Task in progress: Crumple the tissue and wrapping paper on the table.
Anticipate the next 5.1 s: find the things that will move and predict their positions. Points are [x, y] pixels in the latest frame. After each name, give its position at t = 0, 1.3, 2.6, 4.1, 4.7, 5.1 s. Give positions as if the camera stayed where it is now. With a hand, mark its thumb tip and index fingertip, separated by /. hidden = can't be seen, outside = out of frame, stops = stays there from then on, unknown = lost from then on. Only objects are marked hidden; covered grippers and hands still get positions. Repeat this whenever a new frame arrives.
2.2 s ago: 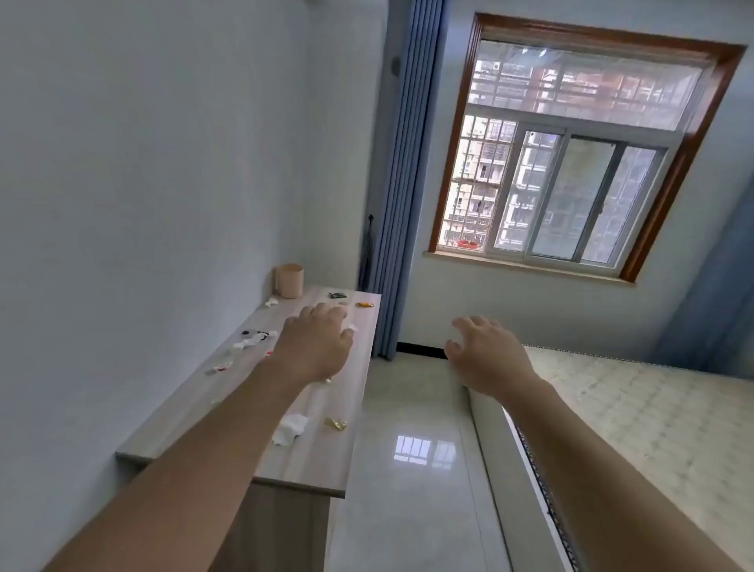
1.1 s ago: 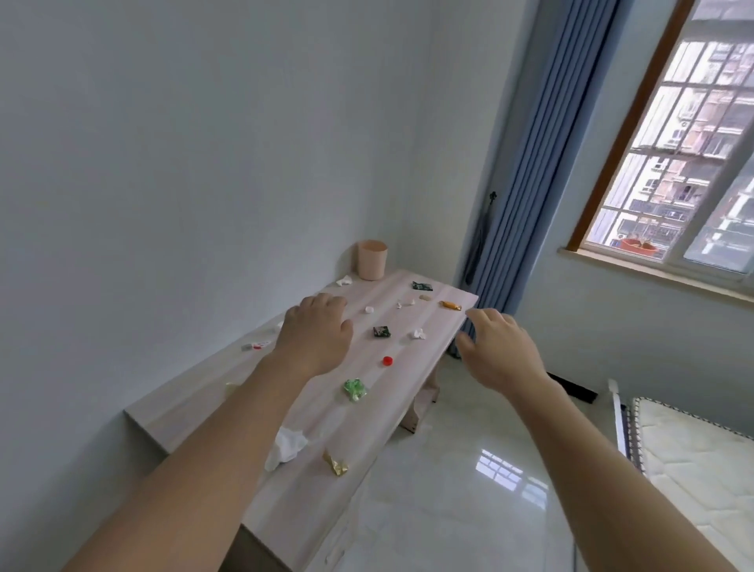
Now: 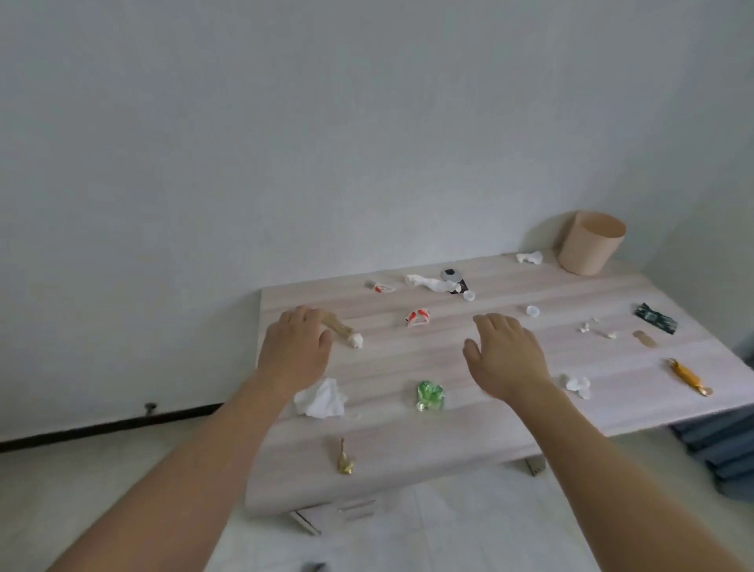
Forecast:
large white tissue: [320, 400] [337, 396] [335, 421] [380, 406] [355, 369] hidden
light green wrapper: [430, 395] [421, 394] [434, 402] hidden [446, 345] [434, 316]
red bottle cap: [496, 391] [496, 391] [496, 391] [485, 375] hidden hidden
left hand: [324, 331]/[321, 319] [335, 403]/[336, 394] [351, 438]/[337, 420] [385, 404]/[381, 410] [363, 372]/[357, 368] [363, 343]/[351, 332]
right hand: [471, 339]/[479, 328] [423, 396]/[422, 390] [418, 410]/[428, 393] [483, 380]/[484, 374] [438, 349]/[439, 342] [421, 323]/[424, 304]

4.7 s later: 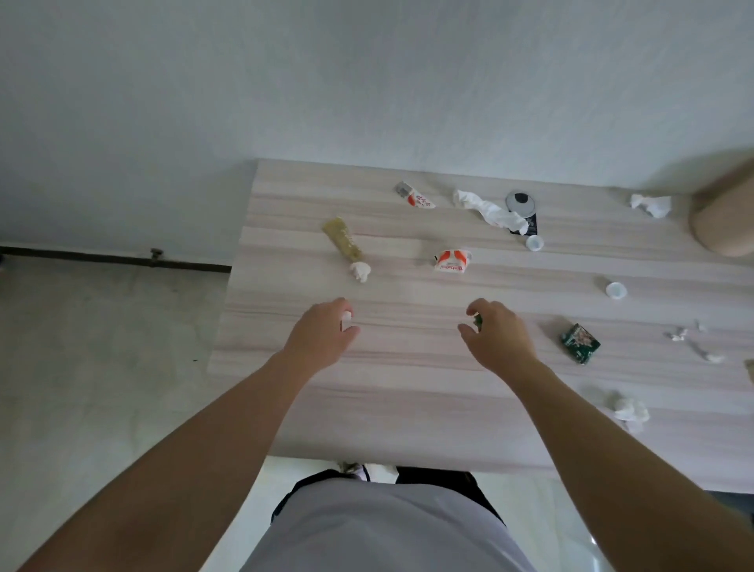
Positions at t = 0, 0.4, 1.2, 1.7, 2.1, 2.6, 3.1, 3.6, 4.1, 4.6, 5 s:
light green wrapper: [477, 320] [476, 270] [453, 275] [450, 271] [448, 268] [433, 213] hidden hidden hidden hidden hidden
small white tissue ball: [360, 271] [360, 271] [361, 284] [352, 287] [347, 271] [339, 230] [337, 230] [345, 238] [340, 249] [334, 266] [326, 285]
wide red and white wrapper: [452, 261] [452, 261] [441, 278] [454, 284] hidden hidden hidden hidden hidden hidden hidden
flat gold wrapper: [344, 239] [344, 239] [344, 239] [344, 239] [344, 239] [344, 239] [348, 239] [354, 246] [354, 254] [352, 265] [345, 285]
narrow red and white wrapper: [415, 196] [415, 196] [415, 196] [415, 196] [415, 196] [415, 196] [406, 194] [408, 196] [411, 204] [405, 254] [389, 271]
left hand: [355, 327]/[348, 317] [368, 283]/[356, 262] [362, 289]/[358, 288] [351, 296]/[350, 294] [350, 275]/[350, 274] [357, 241]/[343, 223] [355, 243]/[336, 221] [353, 238]/[345, 239] [346, 252]/[342, 252] [343, 266]/[339, 267] [335, 285]/[331, 288]
right hand: [464, 324]/[470, 313] [454, 277]/[469, 249] [443, 276]/[453, 280] [457, 287]/[460, 285] [446, 269]/[440, 269] [420, 216]/[425, 195] [406, 202]/[406, 185] [411, 204]/[413, 206] [416, 214]/[416, 217] [417, 267]/[412, 268] [404, 281]/[404, 287]

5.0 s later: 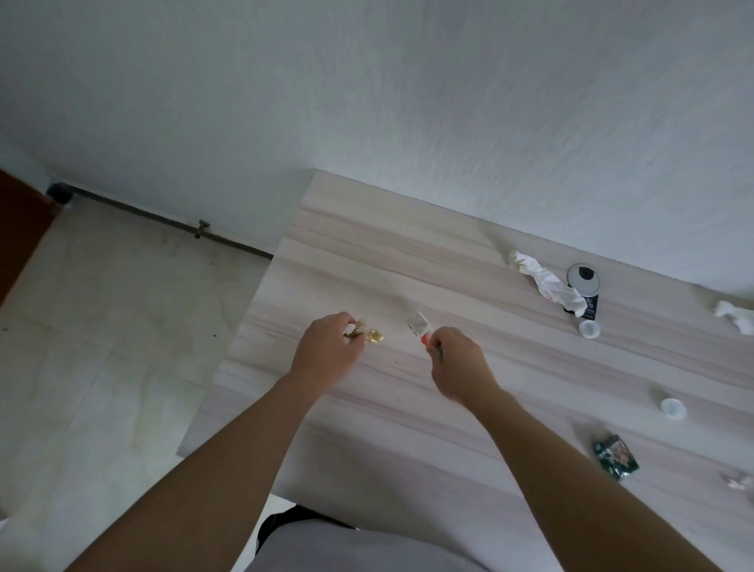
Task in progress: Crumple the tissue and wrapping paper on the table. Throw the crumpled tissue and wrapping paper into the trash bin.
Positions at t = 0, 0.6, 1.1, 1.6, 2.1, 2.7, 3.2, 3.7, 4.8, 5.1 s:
light green wrapper: hidden [466, 416] [589, 569] hidden hidden hidden hidden hidden hidden hidden
small white tissue ball: [350, 329] [360, 354] [448, 448] outside outside outside outside outside hidden hidden
flat gold wrapper: [370, 334] [386, 359] [473, 446] outside outside outside outside outside outside outside
narrow red and white wrapper: [421, 328] [444, 386] [580, 547] outside outside outside outside outside outside outside
left hand: [359, 333]/[355, 334] [373, 364]/[367, 361] [461, 467]/[453, 456] outside outside outside outside outside outside outside
right hand: [433, 344]/[432, 352] [459, 414]/[456, 421] outside outside outside outside outside outside outside outside

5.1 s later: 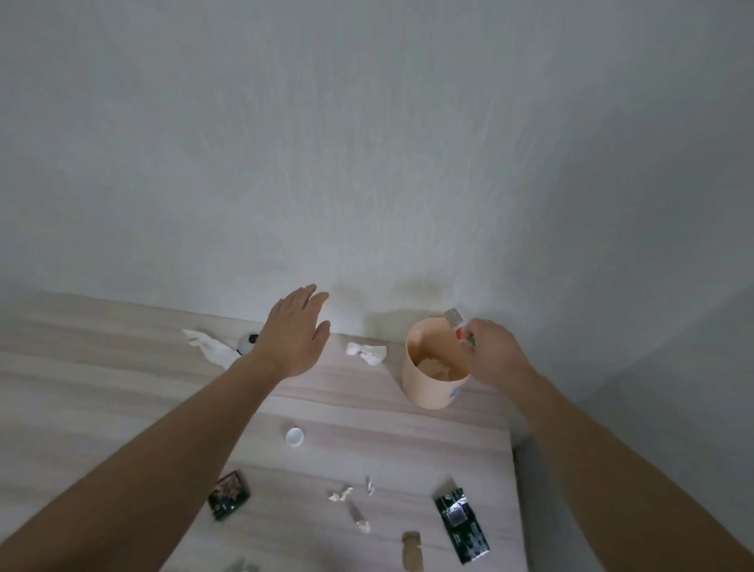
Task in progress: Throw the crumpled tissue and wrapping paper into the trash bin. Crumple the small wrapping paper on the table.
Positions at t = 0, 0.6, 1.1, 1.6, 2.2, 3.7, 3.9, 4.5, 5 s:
light green wrapper: hidden [441, 328] [426, 366] stops
narrow red and white wrapper: [456, 322] [424, 328] [423, 350] hidden hidden hidden hidden hidden hidden
orange-gold candy wrapper: outside outside outside outside outside outside outside outside [419, 545]
left hand: [323, 320]/[322, 292] [278, 317]/[274, 292] [272, 321]/[267, 296] [265, 340]/[260, 309] [222, 447]/[225, 402] outside outside [194, 541]/[206, 531] [230, 506]/[226, 472]
right hand: [466, 337]/[464, 339] [421, 336]/[427, 314] [427, 329]/[442, 293] [440, 334]/[452, 301] [417, 462]/[438, 415] outside outside outside [401, 551]/[422, 532]

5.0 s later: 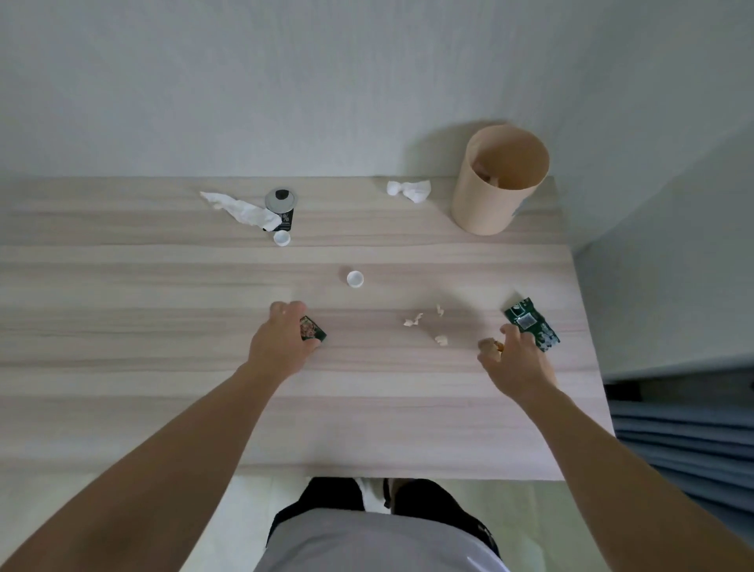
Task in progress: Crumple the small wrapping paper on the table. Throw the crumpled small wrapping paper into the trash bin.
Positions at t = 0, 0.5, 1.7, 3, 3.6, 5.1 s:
orange-gold candy wrapper: [498, 347] [494, 351] [487, 349] hidden hidden [528, 334]
square dark green wrapper: [311, 330] [311, 334] [309, 339] hidden hidden [347, 299]
long dark green wrapper: [533, 324] [533, 324] [533, 324] [533, 324] [523, 317] [526, 352]
left hand: [315, 341]/[302, 314] [313, 347]/[299, 320] [308, 345]/[308, 336] [342, 309]/[347, 274] [357, 280]/[357, 273] [332, 317]/[340, 311]
right hand: [486, 351]/[501, 336] [479, 353]/[497, 344] [489, 356]/[488, 350] [517, 352]/[539, 327] [516, 328]/[538, 315] [528, 358]/[535, 362]

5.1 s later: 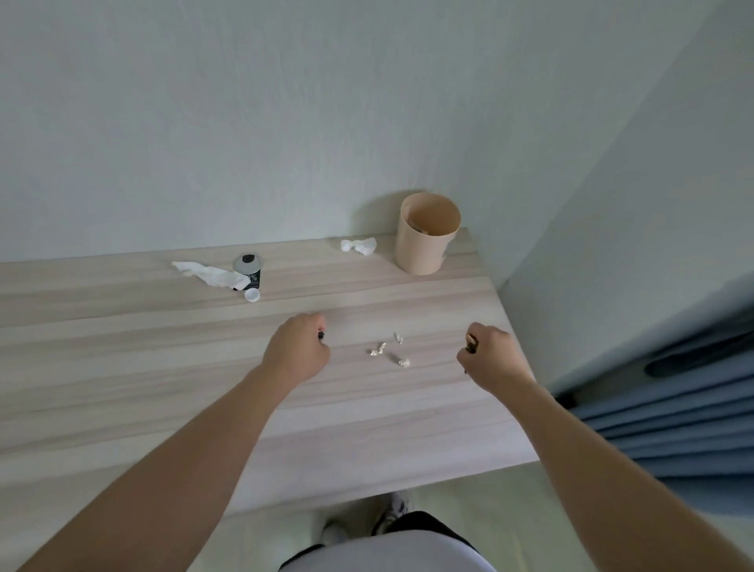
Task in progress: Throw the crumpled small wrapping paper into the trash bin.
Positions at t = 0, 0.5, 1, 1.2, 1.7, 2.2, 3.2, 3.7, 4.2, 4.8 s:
orange-gold candy wrapper: [471, 342] [522, 272] [583, 188] [589, 170] [565, 160] [531, 163] [505, 161] [445, 179] [442, 197] [438, 219]
square dark green wrapper: [320, 335] [340, 286] [403, 211] [416, 190] [423, 175] [417, 196] [422, 223] [422, 223] hidden hidden
long dark green wrapper: [470, 348] [513, 297] [572, 200] [577, 182] [556, 173] [527, 175] [499, 174] [444, 190] [428, 219] [428, 219]
left hand: [314, 345]/[320, 338] [345, 295]/[346, 295] [427, 212]/[430, 211] [444, 188]/[450, 187] [452, 163]/[453, 162] [447, 177]/[445, 173] [386, 168]/[375, 146] [327, 176]/[320, 153] [315, 186]/[309, 164] [325, 187]/[315, 164]
right hand: [472, 353]/[478, 354] [510, 304]/[519, 305] [562, 207]/[570, 207] [565, 188]/[573, 185] [547, 178]/[555, 174] [520, 180]/[528, 180] [492, 179]/[498, 177] [441, 190]/[441, 187] [423, 199]/[419, 175] [441, 171]/[442, 148]

